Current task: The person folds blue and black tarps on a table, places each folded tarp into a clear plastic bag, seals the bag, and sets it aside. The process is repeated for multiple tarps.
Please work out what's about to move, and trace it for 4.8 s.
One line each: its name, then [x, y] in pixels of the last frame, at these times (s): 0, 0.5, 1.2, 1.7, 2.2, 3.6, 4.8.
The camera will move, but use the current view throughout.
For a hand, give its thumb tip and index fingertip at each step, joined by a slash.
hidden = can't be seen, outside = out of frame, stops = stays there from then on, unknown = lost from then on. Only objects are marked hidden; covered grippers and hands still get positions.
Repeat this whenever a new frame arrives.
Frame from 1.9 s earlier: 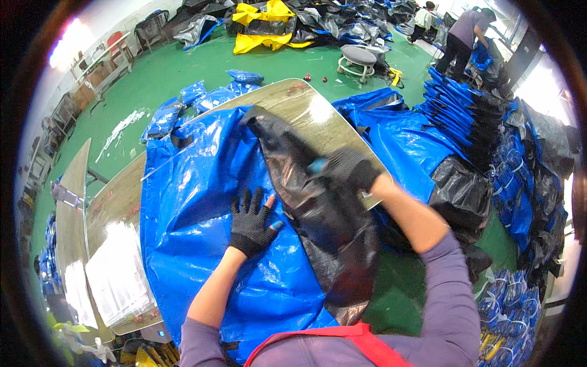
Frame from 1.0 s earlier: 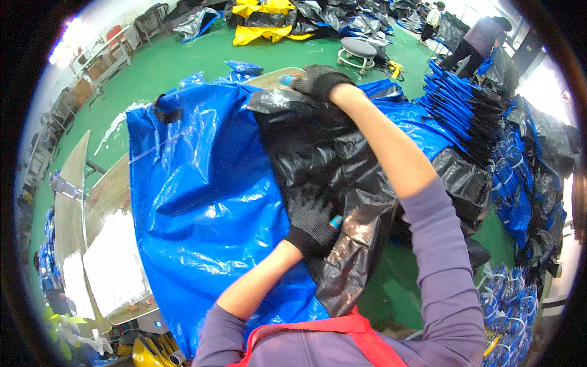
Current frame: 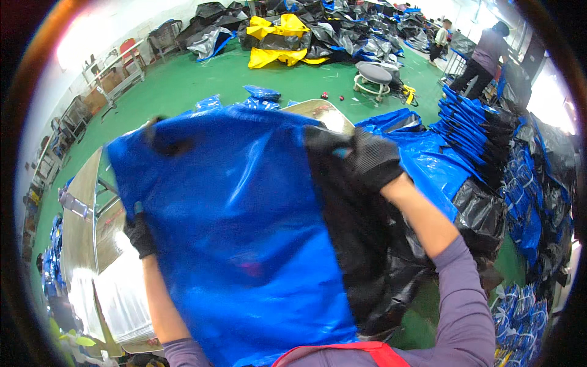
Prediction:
blue and black tarp: [271, 225] [285, 242] [295, 239] [303, 227] [287, 254] [295, 258] [268, 251]
left hand: [143, 205]/[143, 206] [285, 220]/[277, 194] [311, 222]/[301, 195] [311, 227]/[303, 198] [328, 217]/[322, 199] [310, 216]/[311, 193] [179, 345]/[175, 338]
right hand: [340, 152]/[355, 137] [296, 143]/[297, 122] [347, 165]/[358, 159] [357, 115]/[370, 107] [297, 190]/[288, 182] [324, 182]/[322, 149] [336, 204]/[344, 200]

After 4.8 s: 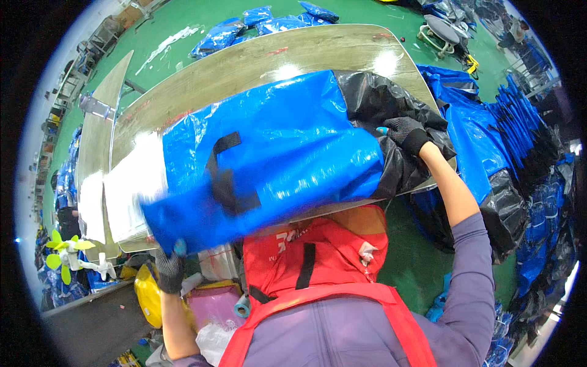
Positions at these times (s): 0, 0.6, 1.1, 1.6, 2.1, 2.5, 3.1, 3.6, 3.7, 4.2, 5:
blue and black tarp: [293, 154] [299, 155] [313, 154] [313, 167] [307, 168] [323, 169] [329, 163] [285, 172] [278, 171] stops
left hand: [174, 244]/[172, 235] [265, 176]/[268, 147] [336, 150]/[350, 128] [303, 201]/[318, 175] [185, 228]/[175, 222] [235, 198]/[225, 174] [375, 178]/[366, 133] [347, 153]/[359, 128] [343, 156]/[367, 148] [304, 189]/[307, 157] [189, 198]/[183, 188]
right hand: [377, 128]/[385, 129] [365, 134]/[382, 126] [371, 196]/[368, 181] [342, 123]/[349, 117] [362, 120]/[377, 117] [365, 124]/[379, 125] [415, 123]/[422, 114] [366, 167]/[378, 133] [333, 179]/[340, 133] [331, 151]/[345, 120] [247, 178]/[247, 154]

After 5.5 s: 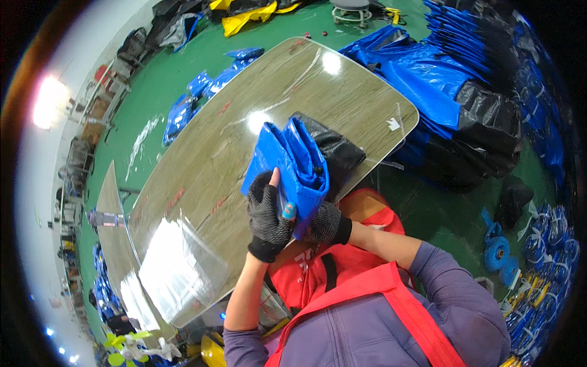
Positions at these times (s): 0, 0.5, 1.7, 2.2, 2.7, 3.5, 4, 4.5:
blue and black tarp: [298, 170] [303, 171] [312, 174] [321, 181] [315, 185] [317, 184] [316, 181] [326, 173]
clear plastic bag: hidden hidden hidden [191, 270] [194, 262] [207, 242] [199, 254] [230, 226]
left hand: [286, 203]/[265, 172] [318, 168]/[308, 140] [236, 229]/[233, 232] [214, 249]/[208, 251] [185, 260]/[187, 255] [161, 274]/[158, 271] [232, 239]/[219, 234] [269, 242]/[263, 233]
right hand: [299, 226]/[289, 216] [323, 206]/[319, 197] [346, 169]/[336, 158] [352, 170]/[346, 166] [347, 172]/[338, 169] [346, 172]/[339, 169] [348, 170]/[340, 168] [356, 160]/[347, 158]

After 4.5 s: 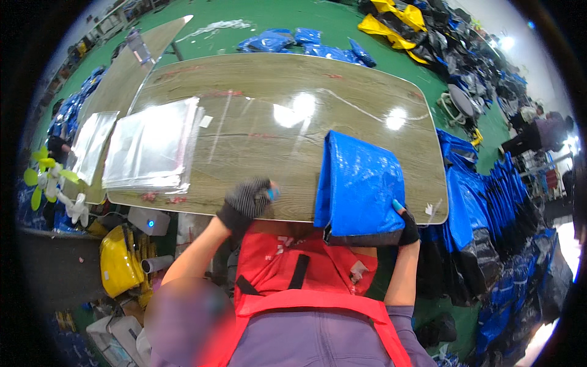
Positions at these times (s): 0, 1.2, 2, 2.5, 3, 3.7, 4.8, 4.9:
blue and black tarp: [361, 188] [352, 211] [329, 212] [286, 225] [291, 239] [298, 236] [294, 242] [301, 243]
clear plastic bag: [257, 151] [263, 150] [266, 151] [259, 150] [274, 152] [291, 155] [309, 173] [313, 182]
left hand: [277, 195]/[275, 183] [289, 183]/[286, 175] [287, 172]/[284, 167] [255, 177]/[252, 176] [275, 188]/[275, 183] [254, 196]/[247, 182] [273, 229]/[268, 216] [274, 253]/[270, 240]
right hand: [393, 200]/[383, 193] [390, 213]/[382, 197] [356, 215]/[362, 201] [323, 216]/[338, 200] [324, 233]/[336, 201] [334, 202]/[331, 200] [319, 261]/[324, 230] [332, 267]/[331, 249]

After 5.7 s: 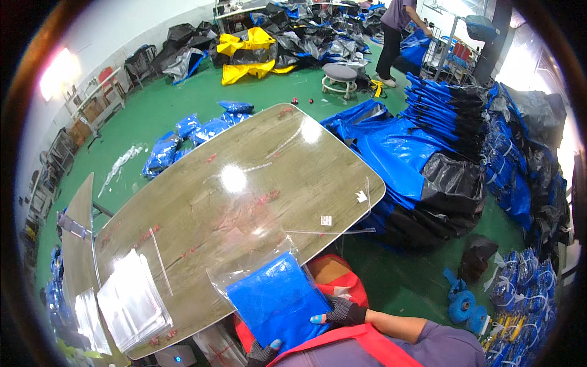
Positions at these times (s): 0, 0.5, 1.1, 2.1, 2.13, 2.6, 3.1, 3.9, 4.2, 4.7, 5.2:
blue and black tarp: [277, 305] [267, 312] [282, 302] [275, 316] [276, 314] [280, 315] [279, 316] [283, 315] [258, 284] [258, 288] [277, 303]
clear plastic bag: [257, 261] [245, 270] [259, 271] [258, 290] [257, 289] [267, 292] [271, 300] [280, 306] [252, 280] [261, 296] [277, 307]
left hand: [269, 331]/[266, 318] [250, 328]/[244, 308] [286, 344]/[270, 324] [258, 333]/[243, 315] [260, 334]/[247, 316] [258, 328]/[255, 315] [242, 327]/[242, 315] [257, 328]/[260, 312] [264, 323]/[257, 305] [209, 281]/[194, 260] [232, 306]/[232, 294]
right hand: [316, 319]/[311, 300] [304, 330]/[288, 304] [308, 308]/[298, 285] [304, 310]/[290, 297] [304, 304]/[290, 294] [308, 309]/[297, 284] [302, 305]/[297, 289] [312, 311]/[306, 302] [307, 264]/[293, 259] [278, 254]/[281, 244] [289, 270]/[291, 263]

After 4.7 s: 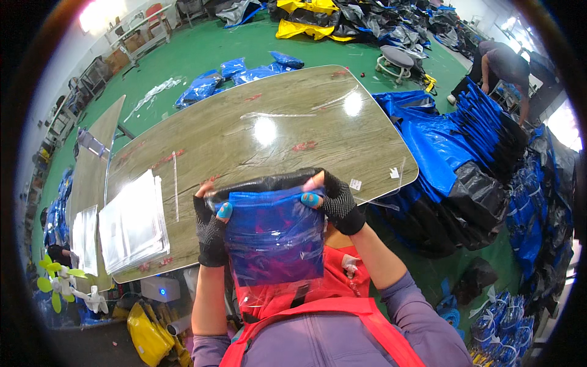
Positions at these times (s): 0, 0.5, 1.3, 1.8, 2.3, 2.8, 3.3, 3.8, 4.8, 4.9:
blue and black tarp: [273, 229] [286, 251] [300, 215] [289, 251] [266, 151] [283, 225] [307, 238] [294, 252] [300, 243] [299, 242]
clear plastic bag: [273, 239] [284, 256] [299, 212] [287, 237] [266, 137] [277, 203] [303, 227] [291, 237] [295, 232] [294, 232]
left hand: [225, 209]/[214, 187] [239, 242]/[242, 231] [232, 180]/[232, 165] [237, 213]/[235, 211] [189, 145]/[188, 132] [223, 142]/[221, 137] [289, 177]/[283, 176] [243, 199]/[246, 198] [240, 197]/[246, 190] [229, 192]/[238, 191]
right hand: [305, 198]/[309, 190] [308, 221]/[312, 215] [290, 132]/[285, 135] [313, 201]/[301, 188] [327, 112]/[323, 101] [305, 129]/[297, 137] [295, 165]/[294, 175] [309, 179]/[308, 180] [321, 115]/[322, 111] [376, 80]/[378, 78]

